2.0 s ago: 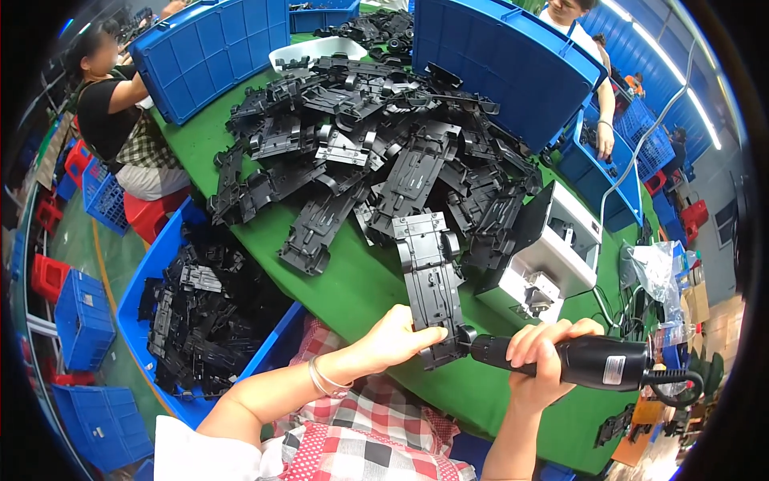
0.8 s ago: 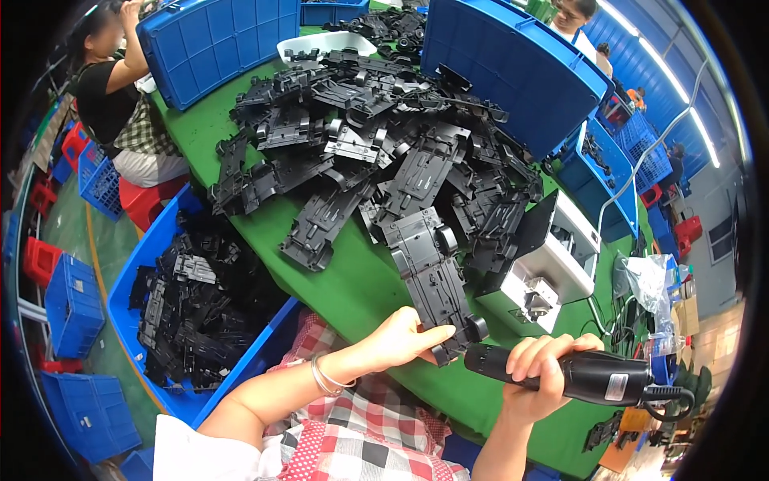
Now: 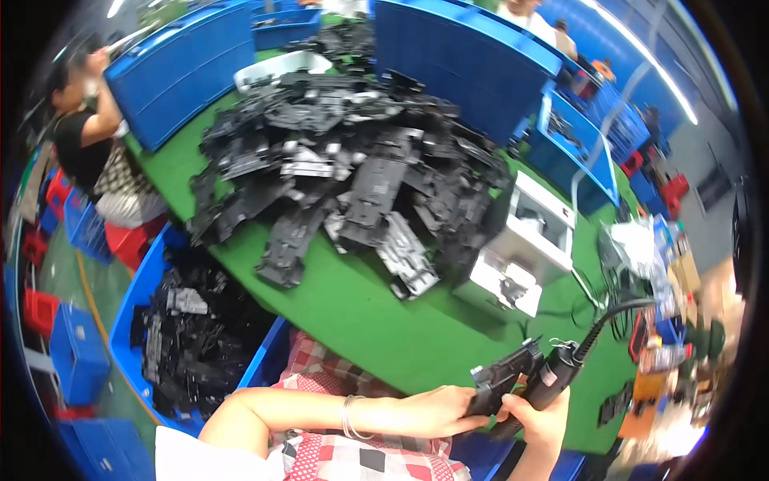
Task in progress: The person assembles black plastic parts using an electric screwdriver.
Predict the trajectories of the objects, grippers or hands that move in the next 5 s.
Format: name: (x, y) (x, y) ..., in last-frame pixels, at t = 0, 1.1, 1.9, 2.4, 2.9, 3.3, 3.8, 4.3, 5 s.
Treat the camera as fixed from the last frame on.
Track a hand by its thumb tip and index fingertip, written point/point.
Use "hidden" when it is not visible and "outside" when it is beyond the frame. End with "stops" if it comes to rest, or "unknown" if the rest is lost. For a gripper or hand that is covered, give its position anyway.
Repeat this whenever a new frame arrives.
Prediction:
black electric screwdriver: (543, 385) (628, 367) (573, 309) (544, 330) (608, 310) (570, 302) (524, 320) (606, 315) (562, 339)
black plastic toy car chassis: (463, 231) (423, 310) (419, 373) (414, 375) (415, 376) (416, 375) (410, 380) (412, 397) (421, 309)
left hand: (480, 420)/(479, 409) (439, 268)/(452, 262) (439, 335)/(443, 330) (438, 336)/(444, 331) (443, 341)/(448, 335) (444, 338)/(451, 332) (443, 342)/(448, 340) (401, 428)/(410, 421) (430, 346)/(435, 332)
right hand: (503, 403)/(529, 374) (624, 346)/(645, 333) (562, 296)/(580, 273) (508, 315)/(536, 300) (599, 285)/(621, 270) (561, 285)/(579, 265) (486, 306)/(516, 293) (603, 292)/(624, 273) (538, 325)/(572, 299)

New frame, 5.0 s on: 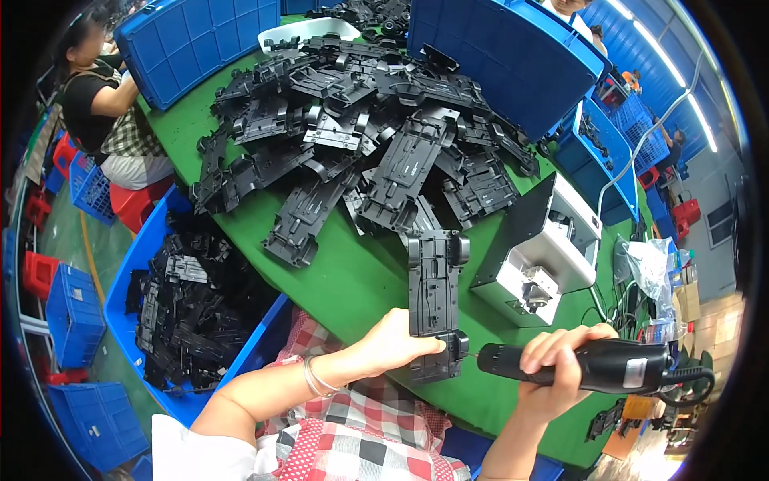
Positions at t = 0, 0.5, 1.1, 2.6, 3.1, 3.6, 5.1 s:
black electric screwdriver: (583, 364) (562, 376) (605, 320) hidden (633, 426) (620, 320) (618, 296)
black plastic toy car chassis: (406, 166) (406, 166) (406, 166) (431, 143) (450, 151) (432, 355) (433, 359)
left hand: (441, 347)/(446, 332) (452, 348)/(455, 344) (444, 331)/(456, 331) (458, 153)/(441, 122) (471, 179)/(446, 153) (464, 327)/(461, 323) (464, 334)/(464, 331)
right hand: (562, 347)/(598, 324) (525, 364)/(560, 346) (598, 299)/(616, 282) (567, 478)/(579, 468) (619, 422)/(627, 410) (604, 289)/(632, 280) (604, 273)/(622, 260)

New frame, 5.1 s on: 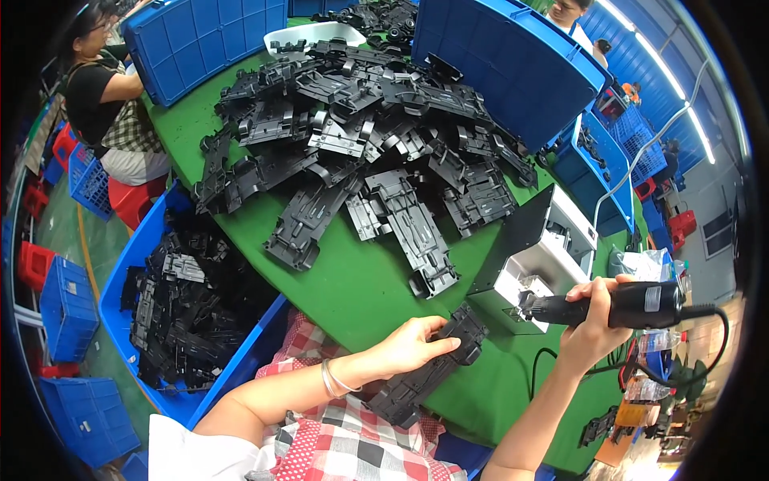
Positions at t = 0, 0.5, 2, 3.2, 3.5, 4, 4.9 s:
black electric screwdriver: (613, 307) (560, 337) (566, 370) (554, 371) (533, 400) (547, 415) (592, 445)
black plastic toy car chassis: (429, 366) (425, 369) (423, 293) (424, 284) (420, 285) (507, 396) hidden
black plastic toy car chassis: (412, 232) (412, 232) (412, 232) (412, 232) (412, 232) (412, 232) (399, 263)
left hand: (462, 341)/(461, 338) (460, 343)/(459, 343) (439, 340)/(443, 330) (448, 328)/(451, 330) (446, 337)/(449, 341) (489, 438)/(483, 437) (411, 227)/(411, 202)
right hand: (599, 284)/(618, 272) (539, 318)/(569, 302) (548, 354)/(577, 334) (542, 356)/(571, 335) (503, 382)/(536, 370) (540, 409)/(543, 388) (585, 431)/(597, 418)

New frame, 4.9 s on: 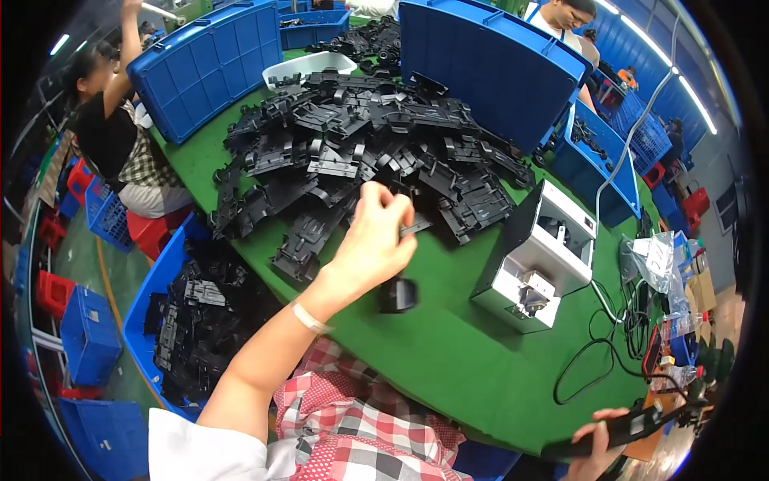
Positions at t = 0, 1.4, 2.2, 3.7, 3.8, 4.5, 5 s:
black electric screwdriver: (610, 435) (558, 344) (590, 310) (573, 357) (570, 357) (622, 335) (575, 355)
black plastic toy car chassis: (396, 271) (430, 367) (439, 376) (420, 303) (420, 303) (425, 321) (418, 301)
left hand: (406, 236)/(402, 212) (452, 339)/(455, 332) (464, 350)/(468, 349) (439, 338)/(449, 308) (440, 338)/(450, 309) (438, 367)/(454, 324) (449, 342)/(453, 312)
right hand: (601, 421)/(613, 406) (532, 324)/(561, 311) (577, 289)/(595, 272) (564, 340)/(590, 317) (555, 342)/(583, 320) (618, 309)/(642, 294) (566, 342)/(587, 313)

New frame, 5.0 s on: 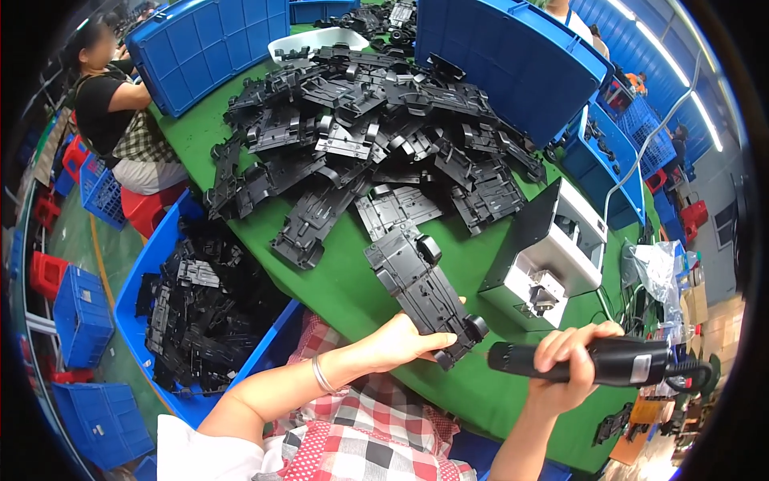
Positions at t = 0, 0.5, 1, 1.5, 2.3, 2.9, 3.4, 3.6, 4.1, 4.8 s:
black electric screwdriver: (586, 362) (558, 389) (558, 402) (576, 412) (606, 428) (620, 395) (633, 348) (623, 311) (618, 288) (575, 334)
black plastic toy car chassis: (425, 292) (429, 294) (514, 417) hidden hidden hidden hidden hidden hidden hidden
black plastic toy car chassis: (487, 196) (487, 196) (487, 196) (507, 202) (475, 184) (413, 285) (426, 319) (433, 353) (442, 356) (442, 354)
left hand: (456, 338)/(461, 306) (464, 340)/(466, 310) (477, 444)/(483, 429) (508, 217)/(508, 177) (497, 179)/(494, 178) (428, 214)/(420, 204) (440, 311)/(455, 276) (455, 326)/(464, 325) (466, 329)/(467, 326) (466, 328)/(469, 321)
right hand: (579, 348)/(601, 321) (529, 376)/(560, 360) (530, 421)/(548, 389) outside/(594, 478) (580, 430)/(599, 409) (612, 384)/(627, 367) (632, 323)/(656, 309) (608, 284)/(632, 272) (601, 267)/(620, 255) (558, 316)/(585, 298)

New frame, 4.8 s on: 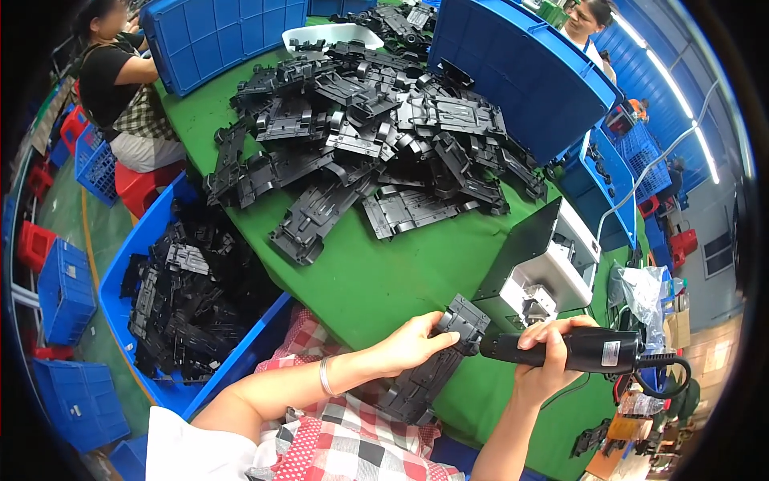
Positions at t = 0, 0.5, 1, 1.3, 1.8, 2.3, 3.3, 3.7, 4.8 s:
black electric screwdriver: (567, 349) (647, 340) (613, 347) (600, 330) (567, 356) (555, 367) (558, 344) (537, 369) (566, 374)
black plastic toy car chassis: (433, 360) (434, 360) (433, 360) (431, 361) (432, 361) (431, 365) (426, 365) (427, 370) (428, 297)
left hand: (458, 335)/(461, 329) (458, 336)/(460, 332) (459, 338)/(460, 333) (458, 338)/(460, 331) (458, 336)/(459, 333) (459, 339)/(461, 333) (459, 340)/(460, 337) (453, 344)/(451, 335) (440, 340)/(441, 333)
right hand: (552, 331)/(579, 315) (664, 317)/(672, 320) (610, 320)/(631, 314) (598, 313)/(612, 300) (555, 337)/(581, 326) (535, 351)/(562, 342) (543, 322)/(568, 310) (479, 350)/(494, 347) (557, 356)/(584, 338)

